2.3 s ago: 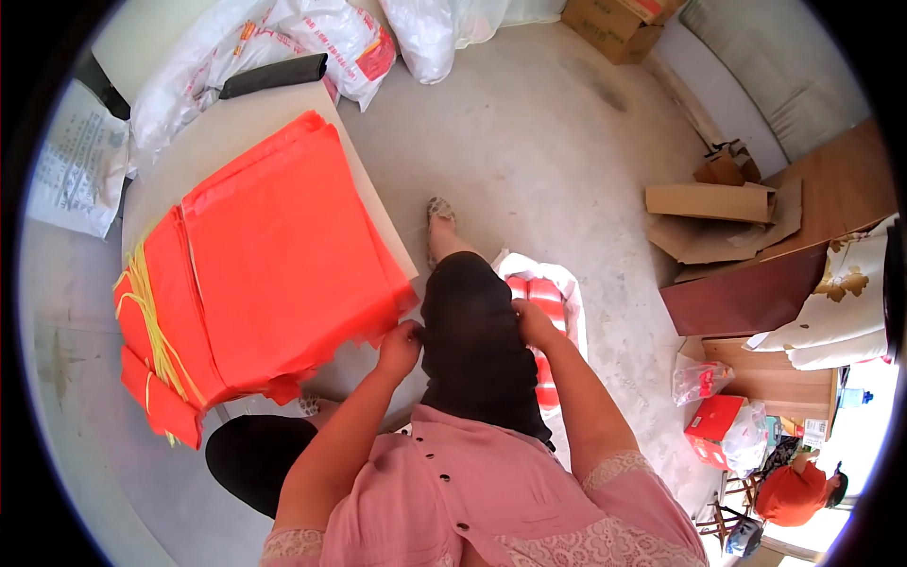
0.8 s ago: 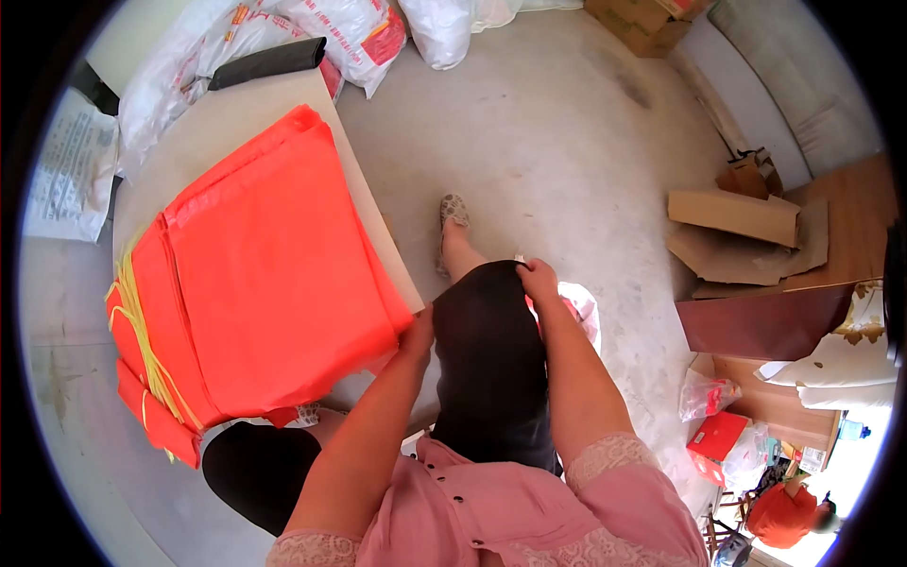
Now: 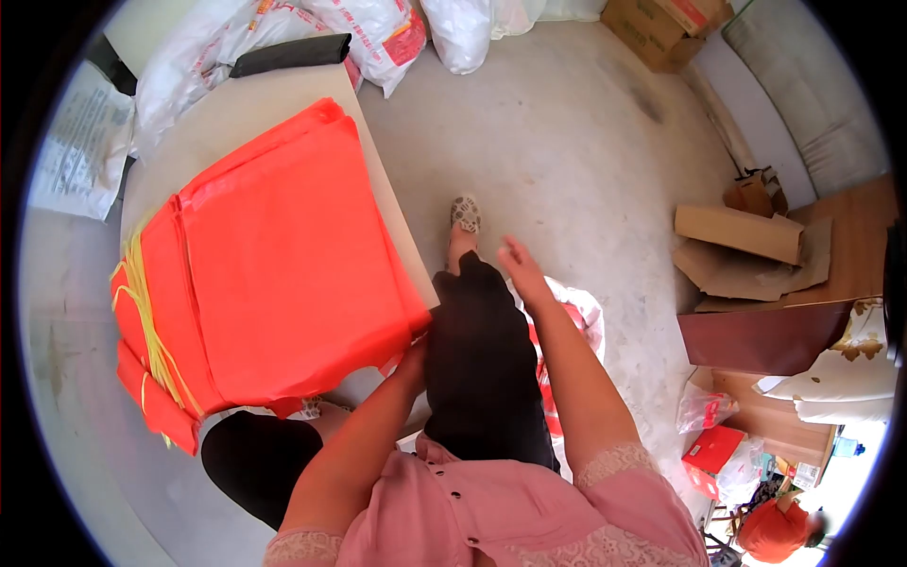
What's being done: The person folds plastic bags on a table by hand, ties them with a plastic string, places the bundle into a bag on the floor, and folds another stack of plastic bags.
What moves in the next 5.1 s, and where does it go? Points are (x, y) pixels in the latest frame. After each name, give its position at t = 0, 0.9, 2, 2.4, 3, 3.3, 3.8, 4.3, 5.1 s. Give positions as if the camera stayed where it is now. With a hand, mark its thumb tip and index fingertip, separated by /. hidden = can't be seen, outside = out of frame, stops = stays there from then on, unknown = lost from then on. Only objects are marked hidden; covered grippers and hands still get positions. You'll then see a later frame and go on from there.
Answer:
left hand: (434, 326)/(451, 326) (213, 488)/(207, 485) (260, 509)/(261, 515) (252, 497)/(250, 506) (253, 514)/(246, 507) (265, 517)/(262, 510) (248, 512)/(247, 507) (263, 508)/(253, 506) (268, 501)/(261, 498)
right hand: (501, 249)/(502, 241) (385, 474)/(368, 464) (278, 476)/(261, 470) (276, 483)/(270, 481) (298, 491)/(282, 478) (280, 478)/(274, 474) (280, 488)/(268, 479) (292, 486)/(285, 469) (299, 478)/(287, 475)

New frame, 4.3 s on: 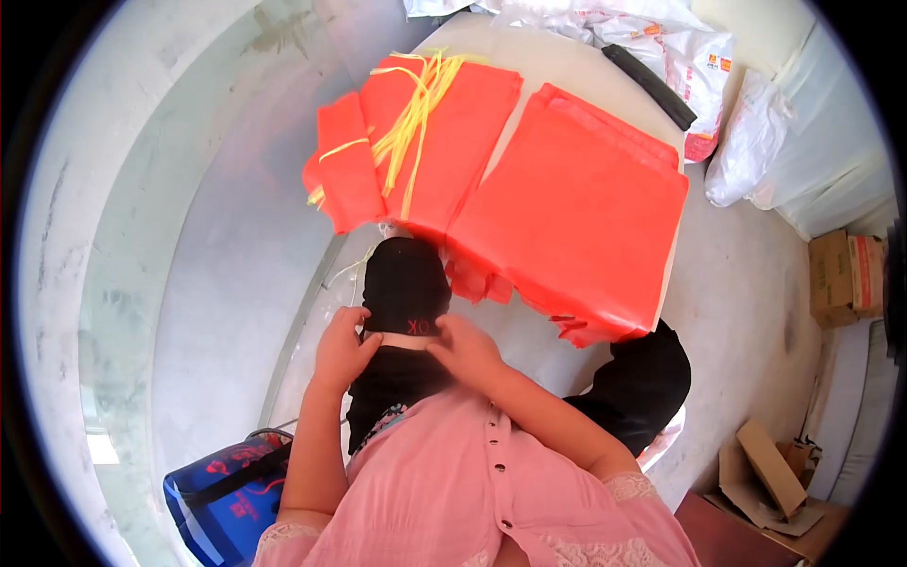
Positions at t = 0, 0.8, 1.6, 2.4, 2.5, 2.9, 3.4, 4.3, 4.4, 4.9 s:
left hand: (377, 333)/(366, 323) (378, 333)/(373, 325) (369, 324)/(376, 311) (362, 344)/(363, 341) (366, 339)/(368, 335) (387, 359)/(380, 355) (391, 326)/(388, 330) (361, 350)/(377, 334) (364, 336)/(377, 331) (355, 303)/(362, 299)
right hand: (433, 344)/(441, 327) (435, 344)/(431, 332) (444, 330)/(444, 328) (458, 356)/(462, 356) (459, 349)/(460, 349) (443, 370)/(446, 369) (430, 337)/(439, 332) (454, 349)/(447, 338) (452, 341)/(446, 331) (450, 316)/(444, 307)

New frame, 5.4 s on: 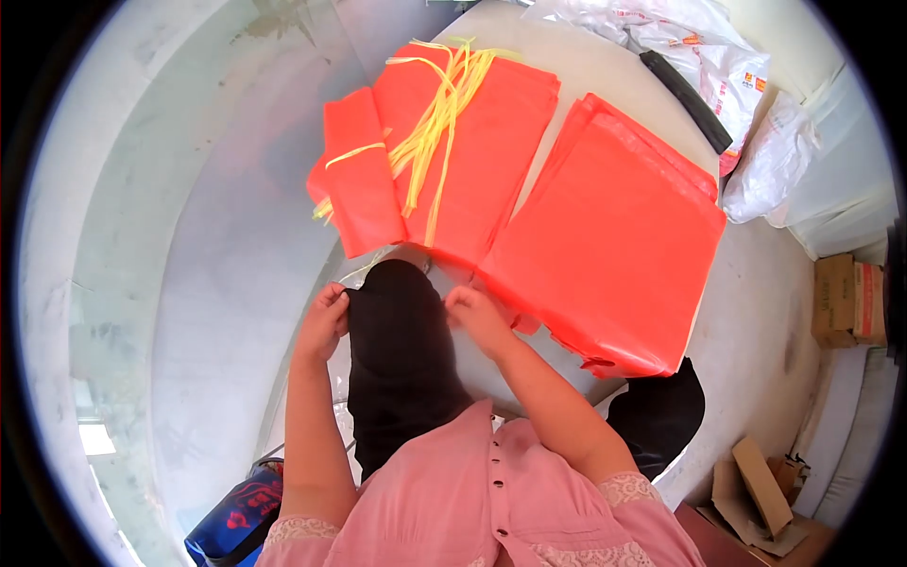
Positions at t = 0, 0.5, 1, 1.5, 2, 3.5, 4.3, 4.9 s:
left hand: (345, 292)/(345, 296) (355, 267)/(355, 269) (358, 250)/(358, 251) (369, 268)/(391, 270) (450, 303)/(457, 274) (565, 208)/(567, 177) (561, 207)/(565, 173) (558, 200)/(567, 172)
right hand: (447, 308)/(442, 308) (434, 291)/(429, 272) (440, 285)/(445, 273) (469, 361)/(462, 339) (622, 299)/(640, 266) (700, 264)/(712, 253) (701, 240)/(704, 227) (702, 258)/(700, 240)

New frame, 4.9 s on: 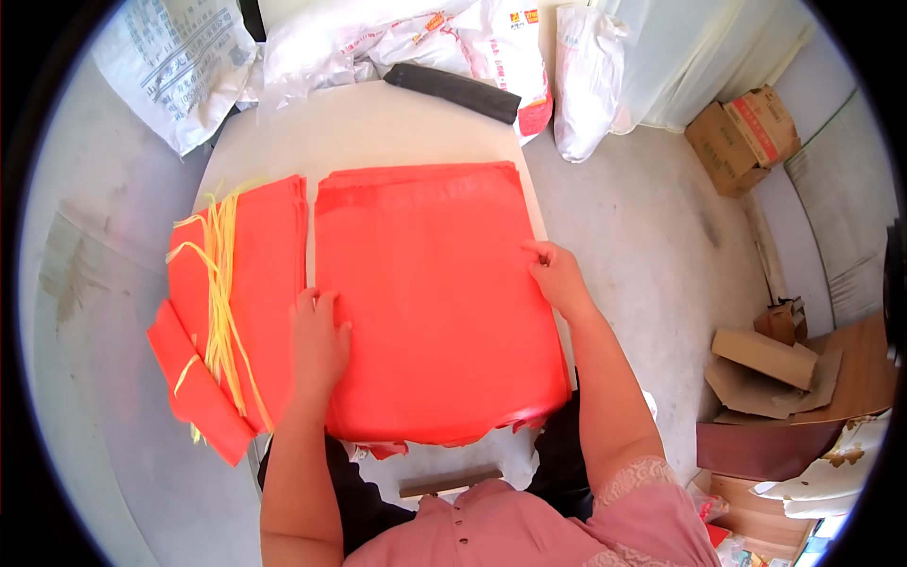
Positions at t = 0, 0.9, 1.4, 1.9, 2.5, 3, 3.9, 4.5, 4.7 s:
left hand: (343, 325)/(333, 294) (395, 356)/(395, 310) (398, 359)/(394, 311) (405, 369)/(405, 321) (401, 365)/(402, 317) (351, 365)/(350, 333) (447, 433)/(439, 432) (312, 432)/(321, 407) (322, 422)/(327, 402)
right hand: (535, 263)/(524, 245) (432, 372)/(414, 329) (438, 350)/(419, 315) (462, 414)/(432, 378) (479, 435)/(441, 432) (467, 431)/(442, 424) (468, 436)/(450, 412) (464, 415)/(453, 406) (465, 412)/(454, 404)

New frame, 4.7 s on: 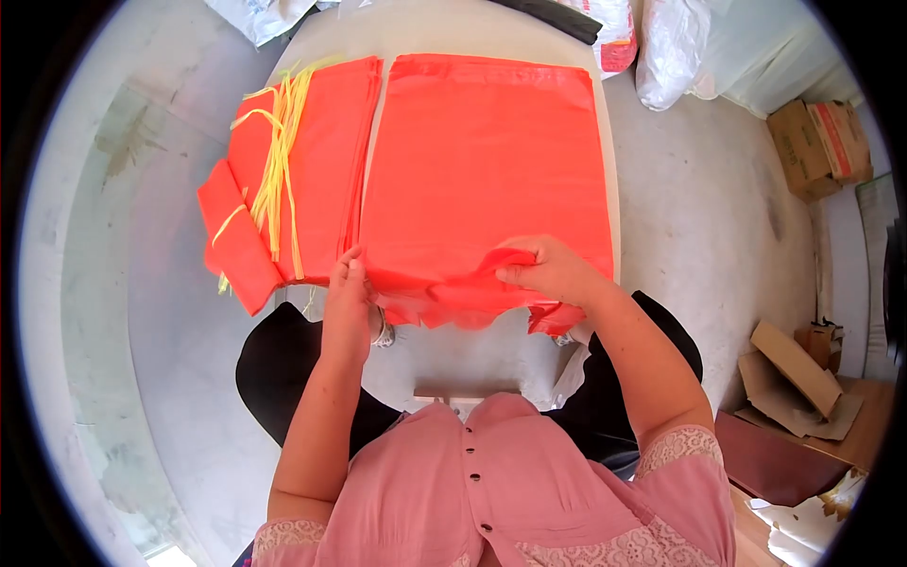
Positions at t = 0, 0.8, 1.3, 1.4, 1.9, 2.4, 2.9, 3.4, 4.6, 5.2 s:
stack of red plastic bags: (489, 181) (491, 191) (497, 183) (497, 181) (493, 180) (494, 183) (498, 190) (503, 192) (511, 188) (498, 198)
left hand: (351, 260)/(362, 248) (392, 354)/(371, 306) (424, 287)/(424, 256) (429, 284)/(428, 254) (466, 316)/(471, 278) (461, 318)/(485, 281) (450, 316)/(481, 283) (466, 314)/(496, 283) (475, 300)/(491, 271) (460, 321)/(497, 298)
right hand: (500, 272)/(491, 264) (479, 328)/(463, 302) (454, 329)/(449, 279) (462, 306)/(459, 264) (488, 276)/(488, 252) (513, 290)/(500, 270) (517, 311)/(505, 309) (513, 311)/(506, 302) (593, 295)/(614, 257) (590, 320)/(587, 281)

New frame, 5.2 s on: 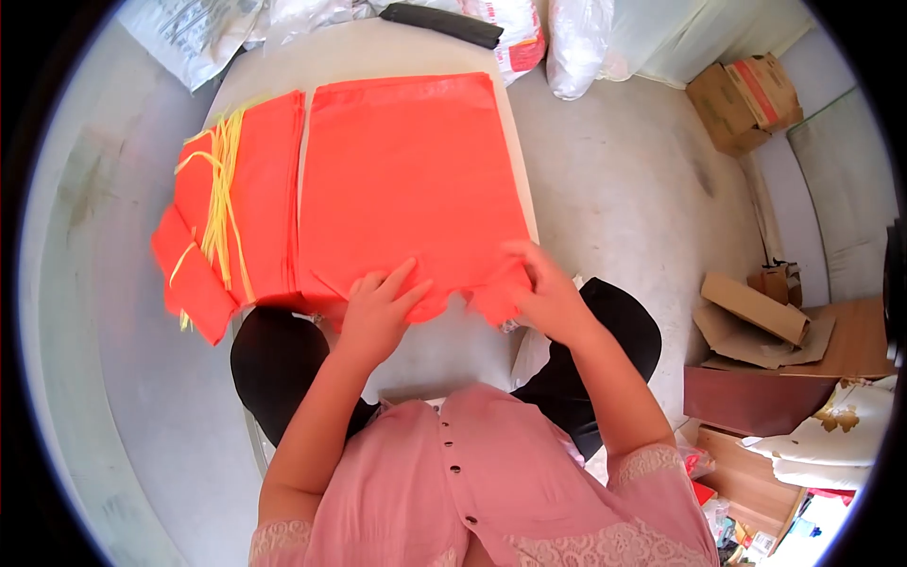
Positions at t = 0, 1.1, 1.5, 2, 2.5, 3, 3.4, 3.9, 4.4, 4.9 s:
stack of red plastic bags: (411, 196) (398, 189) (398, 186) (399, 185) (404, 186) (405, 188) (402, 192) (399, 185) (402, 178) (401, 177)
left hand: (397, 313)/(425, 285) (399, 310)/(406, 298) (406, 303)/(408, 291) (410, 281)/(400, 277) (405, 291)/(404, 265) (365, 293)/(375, 263) (331, 244)/(328, 239) (334, 216)/(324, 224) (323, 231)/(313, 217) (319, 225)/(308, 216)
right hand: (512, 286)/(502, 253) (422, 263)/(411, 240) (420, 266)/(407, 242) (440, 275)/(428, 254) (443, 289)/(421, 269) (457, 282)/(423, 261) (441, 212)/(426, 211) (462, 194)/(459, 179) (492, 207)/(490, 206) (491, 204)/(486, 198)

